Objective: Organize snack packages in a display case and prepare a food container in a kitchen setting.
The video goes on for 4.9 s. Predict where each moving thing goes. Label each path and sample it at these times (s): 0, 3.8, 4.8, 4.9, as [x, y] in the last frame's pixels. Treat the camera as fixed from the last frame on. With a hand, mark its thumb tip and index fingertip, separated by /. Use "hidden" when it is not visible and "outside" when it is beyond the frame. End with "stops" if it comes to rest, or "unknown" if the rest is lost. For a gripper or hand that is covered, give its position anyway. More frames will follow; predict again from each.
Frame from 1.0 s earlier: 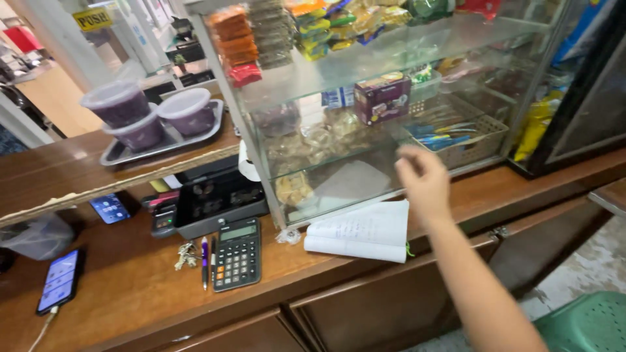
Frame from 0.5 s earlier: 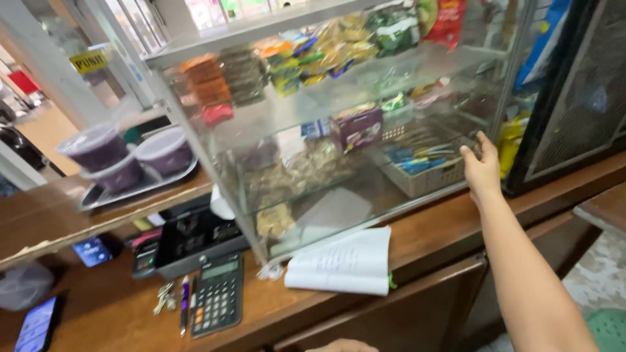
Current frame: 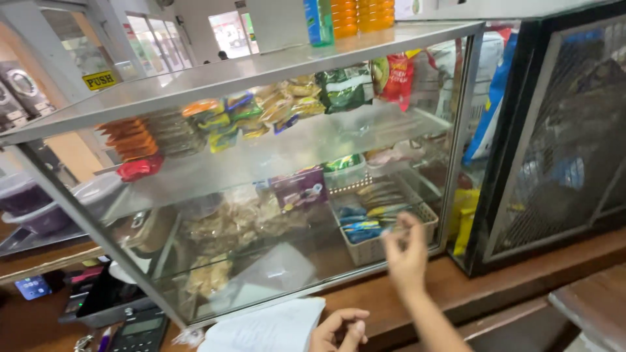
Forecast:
left hand: [364, 319]/[367, 310] [360, 188]/[358, 170] [309, 114]/[271, 106] [309, 114]/[273, 107]
right hand: [387, 233]/[399, 216] [267, 88]/[266, 76] [262, 76]/[261, 69] [262, 78]/[258, 68]

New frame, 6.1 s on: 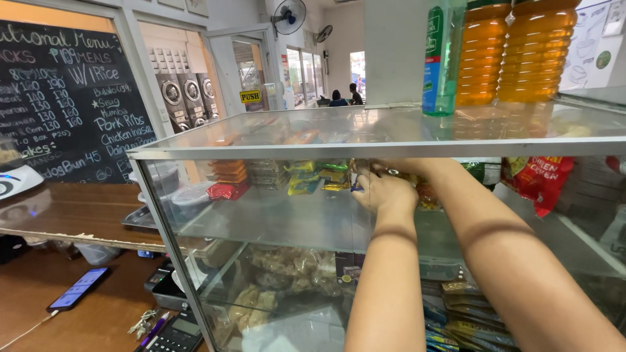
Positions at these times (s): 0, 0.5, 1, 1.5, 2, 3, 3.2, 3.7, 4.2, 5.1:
yellow and orange snack packet: [427, 196] [427, 196] [427, 196] [427, 196] [427, 196] [442, 211] [430, 207] [410, 212] stops
left hand: [404, 184]/[371, 160] [410, 183]/[373, 160] [415, 181]/[375, 156] [416, 181]/[377, 157] [419, 175]/[381, 161] [452, 226]/[429, 198] [449, 225]/[427, 195] [449, 222]/[439, 216] [445, 228]/[436, 218] [449, 230]/[437, 215]
right hand: [376, 147]/[376, 134] [379, 148]/[365, 129] [385, 140]/[379, 132] [391, 150]/[395, 145] [426, 155]/[431, 148] [406, 152]/[416, 140] [399, 145]/[412, 129] [403, 185]/[390, 136] [405, 188]/[397, 154] [402, 184]/[399, 149]

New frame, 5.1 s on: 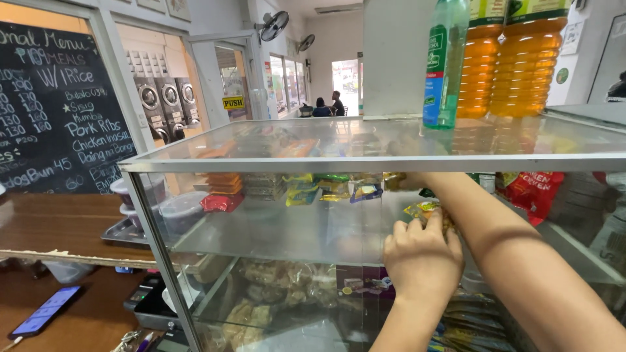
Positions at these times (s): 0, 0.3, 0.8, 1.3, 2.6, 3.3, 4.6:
yellow and orange snack packet: [427, 211] [433, 213] [450, 215] hidden hidden hidden hidden
stack of gold snack packets: [395, 181] [401, 181] [416, 182] [420, 180] [405, 181] stops
left hand: [449, 231]/[437, 217] [451, 231]/[437, 217] [450, 228]/[424, 194] [448, 222]/[426, 192] [454, 220]/[448, 230] [455, 220]/[448, 230] [454, 226]/[451, 236]
right hand: [398, 187]/[394, 153] [402, 185]/[406, 156] [453, 186]/[453, 173] [442, 171]/[442, 158] [399, 167]/[392, 154] [403, 157]/[396, 141] [387, 134]/[382, 120]

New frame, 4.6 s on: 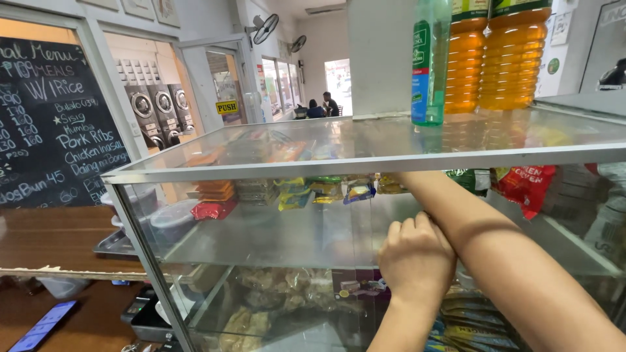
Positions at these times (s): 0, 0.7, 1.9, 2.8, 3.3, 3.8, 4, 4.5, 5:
left hand: [430, 225]/[428, 234] [435, 221]/[429, 233] [441, 227]/[435, 238] [435, 230]/[433, 238] [435, 229]/[432, 237] [437, 227]/[432, 236] [438, 227]/[433, 237] [434, 225]/[426, 229] [397, 210]/[378, 193]
right hand: [368, 136]/[362, 124] [372, 146]/[365, 125] [373, 190]/[352, 183] [356, 199]/[332, 178] [373, 172]/[374, 165] [387, 146]/[387, 134] [390, 145]/[391, 133] [384, 170]/[384, 166] [372, 186]/[362, 176]

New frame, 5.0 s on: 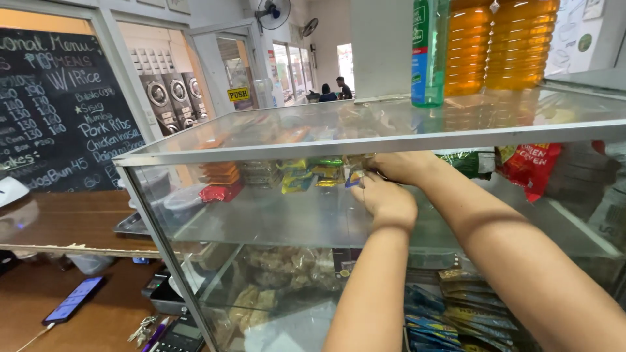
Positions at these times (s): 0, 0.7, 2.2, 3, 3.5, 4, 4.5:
left hand: [398, 190]/[380, 174] [394, 188]/[381, 181] [410, 221]/[384, 206] [437, 263]/[418, 229] [427, 275]/[417, 235] [424, 274]/[414, 246] [422, 277]/[413, 243]
right hand: [371, 166]/[362, 156] [373, 170]/[360, 165] [367, 154]/[360, 145] [376, 198]/[366, 180] [327, 145]/[317, 132] [324, 141]/[318, 135] [315, 173]/[302, 167]

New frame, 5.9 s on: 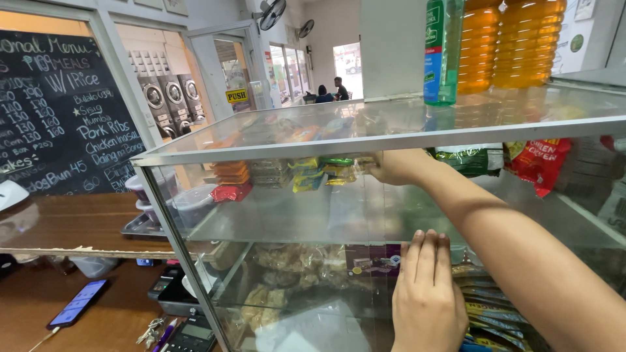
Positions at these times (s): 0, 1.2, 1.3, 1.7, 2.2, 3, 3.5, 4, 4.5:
right hand: [368, 168]/[354, 143] [407, 131]/[416, 121] [408, 124]/[418, 120] [390, 124]/[389, 115] [386, 129]/[376, 118] [373, 127]/[377, 111] [360, 134]/[355, 112] [374, 139]/[365, 118] [382, 142]/[379, 126]

